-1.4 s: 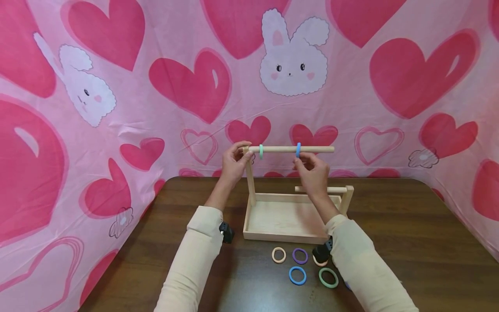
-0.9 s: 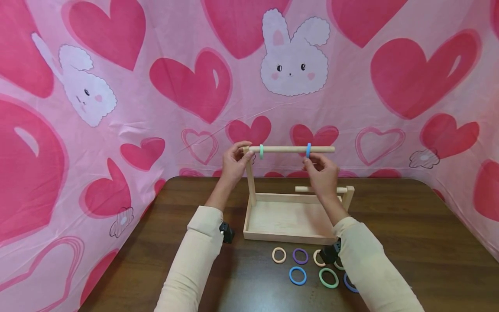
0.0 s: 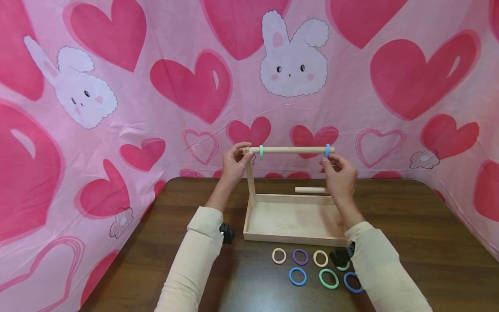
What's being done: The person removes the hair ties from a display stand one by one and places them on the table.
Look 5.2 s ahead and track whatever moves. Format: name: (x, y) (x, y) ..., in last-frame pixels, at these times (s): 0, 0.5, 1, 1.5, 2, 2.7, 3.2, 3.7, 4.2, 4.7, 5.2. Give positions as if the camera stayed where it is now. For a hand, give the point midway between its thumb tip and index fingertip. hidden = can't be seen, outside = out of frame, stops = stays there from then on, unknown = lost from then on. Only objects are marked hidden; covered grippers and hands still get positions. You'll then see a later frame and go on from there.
blue hair tie: (327, 152) (336, 151) (343, 151) (335, 159) (331, 170) (319, 190) (305, 209) (286, 235) (274, 261) (269, 274) (267, 282)
right hand: (326, 156) (334, 155) (342, 155) (336, 165) (334, 176) (325, 196) (311, 215) (293, 241) (281, 266) (273, 281) (273, 289)

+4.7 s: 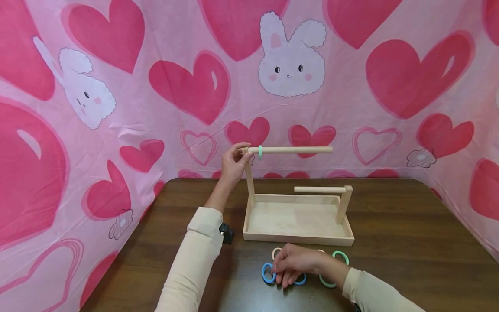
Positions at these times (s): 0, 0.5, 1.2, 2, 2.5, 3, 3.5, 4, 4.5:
right hand: (273, 280) (273, 287) (275, 283) (283, 223) (284, 195) (279, 180) (272, 168) (263, 159) (257, 157)

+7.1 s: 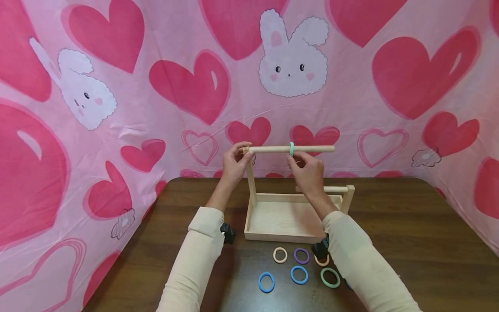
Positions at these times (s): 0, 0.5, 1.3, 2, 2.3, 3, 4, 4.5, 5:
mint green hair tie: (292, 150) (299, 149) (313, 149) (321, 149) (322, 149) (326, 150) (341, 150) (341, 159) (335, 170)
right hand: (289, 156) (296, 155) (310, 154) (322, 153) (324, 153) (330, 155) (343, 156) (342, 165) (339, 175)

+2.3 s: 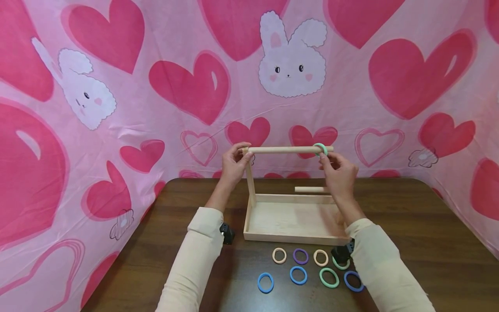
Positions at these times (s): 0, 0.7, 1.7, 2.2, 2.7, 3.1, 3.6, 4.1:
mint green hair tie: (321, 149) (325, 150) (340, 150) (339, 159) (334, 170) (326, 182) (311, 208) (308, 256)
right hand: (323, 152) (329, 155) (341, 155) (341, 165) (338, 175) (330, 188) (317, 214) (317, 262)

